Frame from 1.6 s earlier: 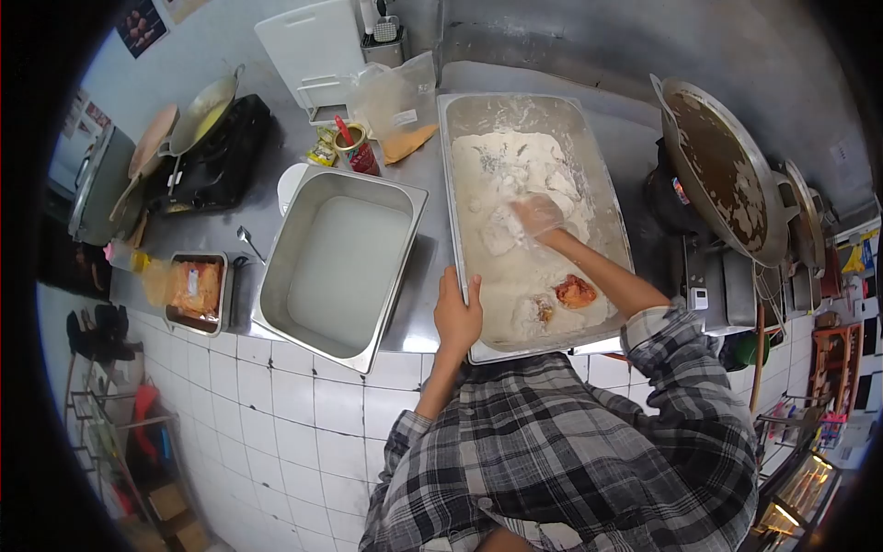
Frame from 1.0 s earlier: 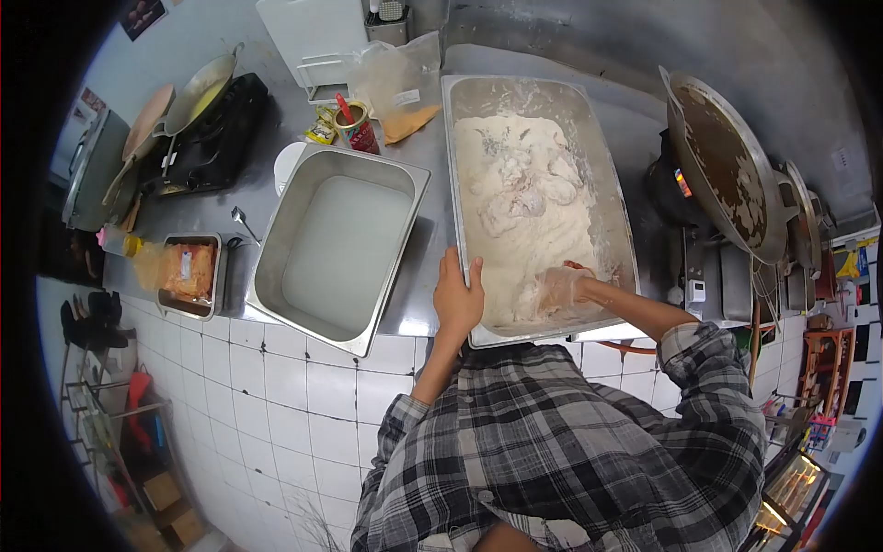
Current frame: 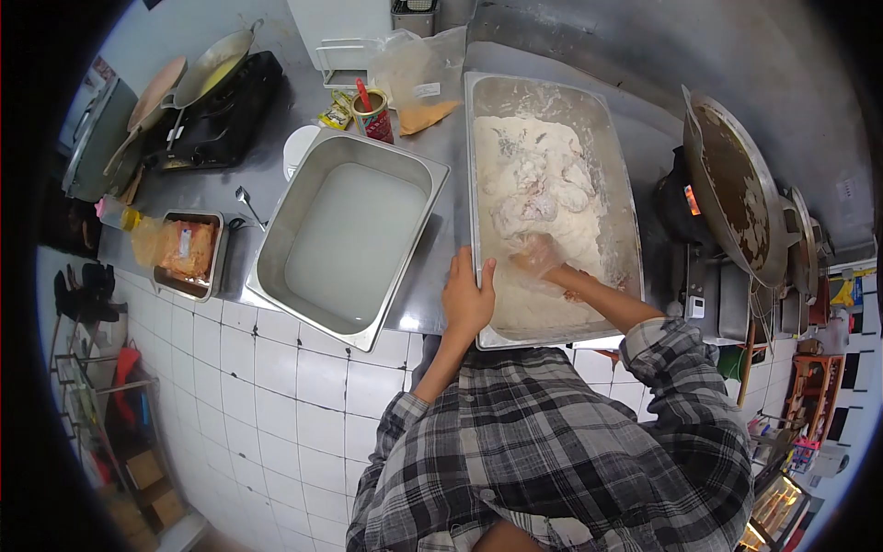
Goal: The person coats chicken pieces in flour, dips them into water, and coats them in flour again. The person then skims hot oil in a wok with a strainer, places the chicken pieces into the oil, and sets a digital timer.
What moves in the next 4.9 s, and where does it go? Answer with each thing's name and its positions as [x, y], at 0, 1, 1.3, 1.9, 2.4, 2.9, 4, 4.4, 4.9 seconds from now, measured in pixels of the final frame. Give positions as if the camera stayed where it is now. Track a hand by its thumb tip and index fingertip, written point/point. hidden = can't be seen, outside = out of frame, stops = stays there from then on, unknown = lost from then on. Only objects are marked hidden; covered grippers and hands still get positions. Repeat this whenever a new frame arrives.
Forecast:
large chicken piece: [573, 291] [573, 291] [573, 291] [573, 291] [573, 291] [573, 291] [575, 277] [545, 251] [539, 273]
chicken piece: [526, 257] [509, 256] [507, 257] [503, 231] [516, 261] [506, 245] [557, 207] stops
right hand: [509, 260]/[517, 256] [537, 251]/[549, 228] [490, 265]/[492, 242] [494, 230]/[493, 221] [507, 234]/[510, 227] [489, 241]/[493, 239] [569, 273]/[582, 268] [550, 259]/[557, 238] [525, 286]/[534, 260]

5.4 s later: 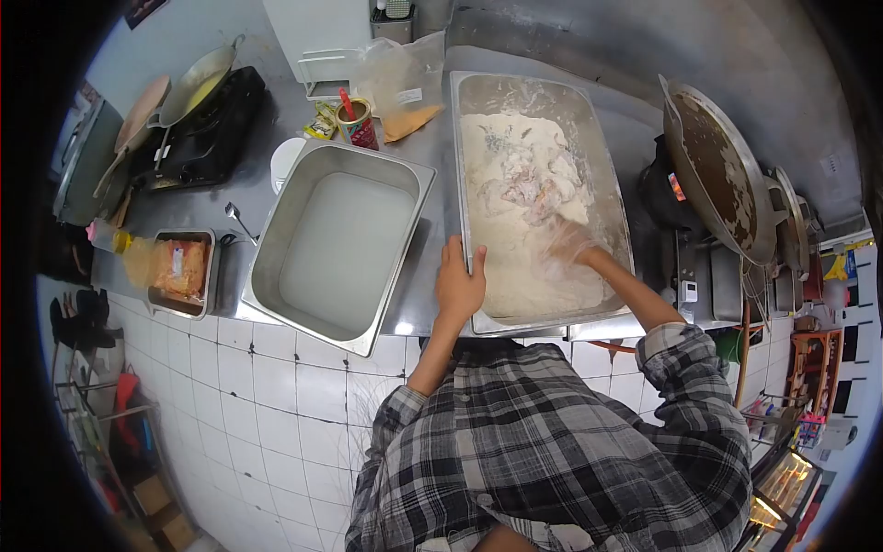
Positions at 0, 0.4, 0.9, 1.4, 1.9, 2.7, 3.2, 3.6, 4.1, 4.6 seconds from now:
large chicken piece: [553, 262] [555, 260] [560, 255] [525, 274] [521, 261] [524, 251] [523, 240] [503, 227] [531, 227] [540, 203]
left hand: [482, 247]/[463, 240] [483, 248]/[466, 242] [477, 244]/[460, 237] [478, 245]/[453, 235] [479, 245]/[459, 236] [476, 245]/[460, 238] [478, 245]/[461, 240] [473, 250]/[462, 243] [473, 247]/[462, 245] [401, 262]/[394, 251]
right hand: [546, 260]/[547, 234] [552, 301]/[568, 292] [549, 261]/[558, 259] [504, 281]/[514, 263] [525, 251]/[523, 238] [511, 255]/[503, 233] [505, 235]/[503, 226] [488, 233]/[484, 217] [515, 221]/[516, 207] [546, 198]/[538, 188]

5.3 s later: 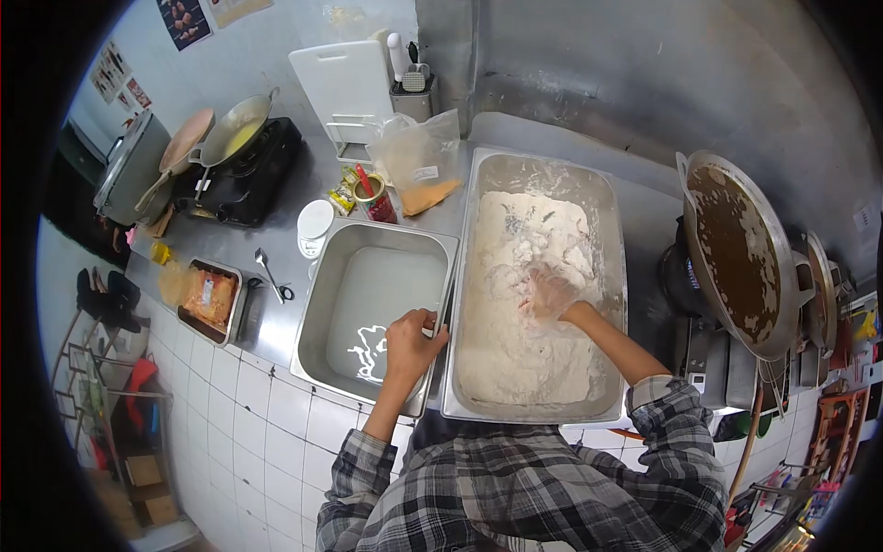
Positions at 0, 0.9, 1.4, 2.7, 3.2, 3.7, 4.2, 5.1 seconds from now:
large chicken piece: [535, 301] [531, 316] [548, 338] [574, 311] [569, 299] [568, 306] [521, 272] [387, 334]
chicken piece: hidden hidden hidden hidden hidden [574, 263] [494, 228] [377, 316]
left hand: [442, 328]/[432, 319] [427, 338]/[427, 318] [311, 378]/[313, 361] [297, 379]/[302, 367] [278, 404]/[281, 391] [270, 403]/[273, 390] [255, 417]/[256, 404] [252, 458]/[250, 448]
right hand: [524, 305]/[530, 272] [527, 327]/[521, 296] [545, 314]/[550, 287] [559, 293]/[564, 274] [552, 281]/[550, 253] [576, 282]/[575, 261] [505, 244]/[504, 213] [378, 343]/[362, 326]

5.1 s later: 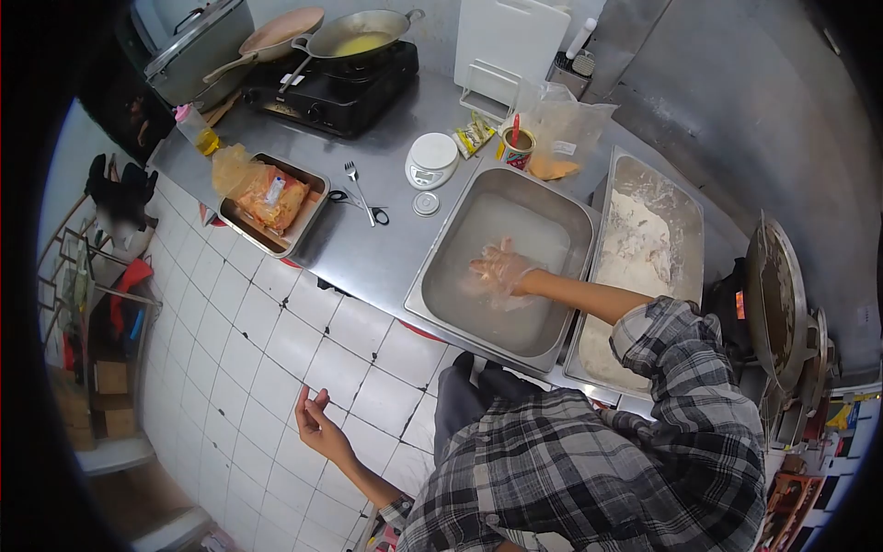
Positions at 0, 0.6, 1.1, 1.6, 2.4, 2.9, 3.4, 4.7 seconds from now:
large chicken piece: [490, 287] [485, 311] [505, 248] [489, 289] [492, 262] [631, 315] [611, 350] [611, 350]
chicken piece: [486, 266] [472, 270] [513, 219] [480, 278] [509, 214] [657, 266] [619, 322] [619, 322]
left hand: [308, 401]/[304, 388] [300, 413]/[296, 398] [301, 387]/[297, 371] [302, 400]/[298, 386] [307, 373]/[304, 357] [368, 327]/[367, 311] [412, 323]/[408, 307] [404, 341]/[398, 325]
right hand: [488, 293]/[472, 272] [477, 279]/[472, 271] [502, 240]/[515, 221] [476, 289]/[479, 270] [522, 239]/[520, 237] [667, 273]/[664, 269] [658, 275]/[663, 257] [627, 264]/[624, 245]

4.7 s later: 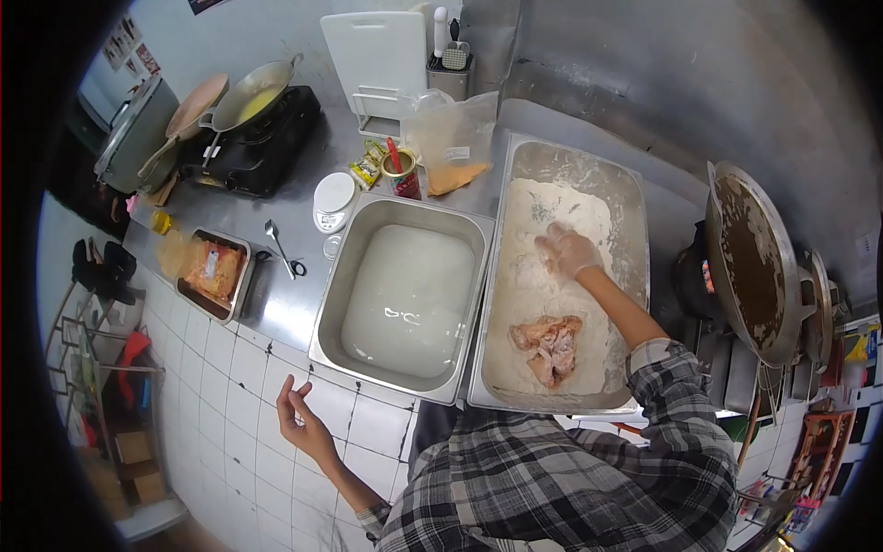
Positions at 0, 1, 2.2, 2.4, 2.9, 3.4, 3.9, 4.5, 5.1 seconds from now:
bunch of chicken pieces: [555, 257] [557, 243] [400, 280] [423, 290] [404, 287] [381, 286] [384, 278] [322, 260] [527, 288]
left hand: [292, 393]/[290, 379] [288, 420]/[287, 406] [205, 414]/[204, 403] [197, 396]/[198, 387] [195, 376]/[196, 366] [193, 375]/[195, 365] [187, 372]/[188, 363] [197, 332]/[201, 321] [246, 349]/[249, 336]
right hand: [550, 263]/[543, 243] [544, 248]/[568, 208] [391, 299]/[399, 255] [416, 302]/[406, 262] [390, 289]/[392, 270] [369, 279]/[373, 281] [380, 262]/[374, 265] [328, 238]/[329, 203] [513, 302]/[515, 259]

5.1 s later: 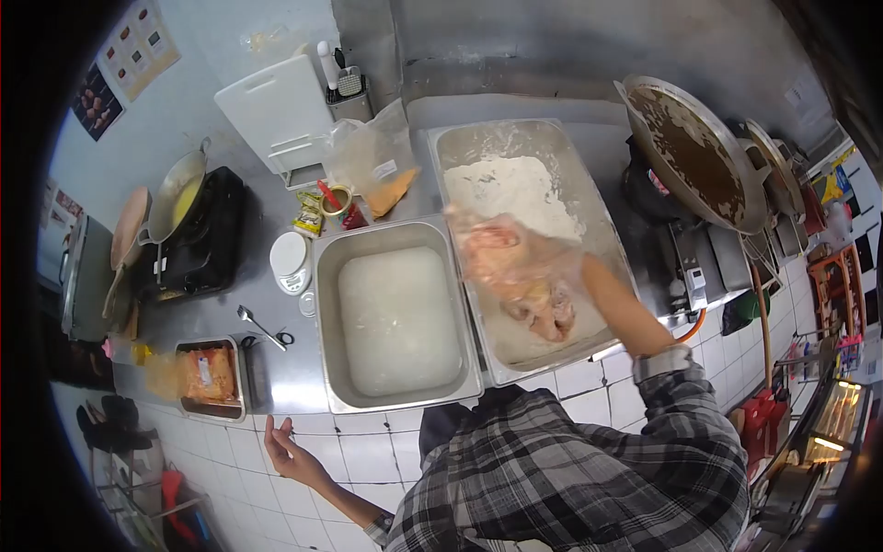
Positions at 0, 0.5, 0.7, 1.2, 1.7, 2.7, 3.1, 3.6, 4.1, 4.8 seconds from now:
bunch of chicken pieces: [499, 258] [572, 274] stops
small chicken piece: hidden [495, 244] [484, 238] [519, 236] [497, 213] [385, 305] [402, 288] [502, 280] stops
left hand: [273, 431]/[269, 418] [322, 447]/[312, 435] [333, 447]/[322, 434] [294, 446]/[287, 431] [255, 442]/[252, 427] [232, 437]/[230, 424] [251, 414]/[249, 400] [450, 346]/[431, 322] [495, 322]/[475, 291] [490, 327]/[473, 291]
right hand: [492, 275]/[477, 237] [520, 240]/[512, 220] [492, 255]/[477, 237] [511, 245]/[520, 227] [487, 210]/[505, 190] [380, 317]/[375, 294] [404, 303]/[401, 275] [530, 267]/[541, 251] [491, 182]/[508, 163] [464, 187]/[458, 172]

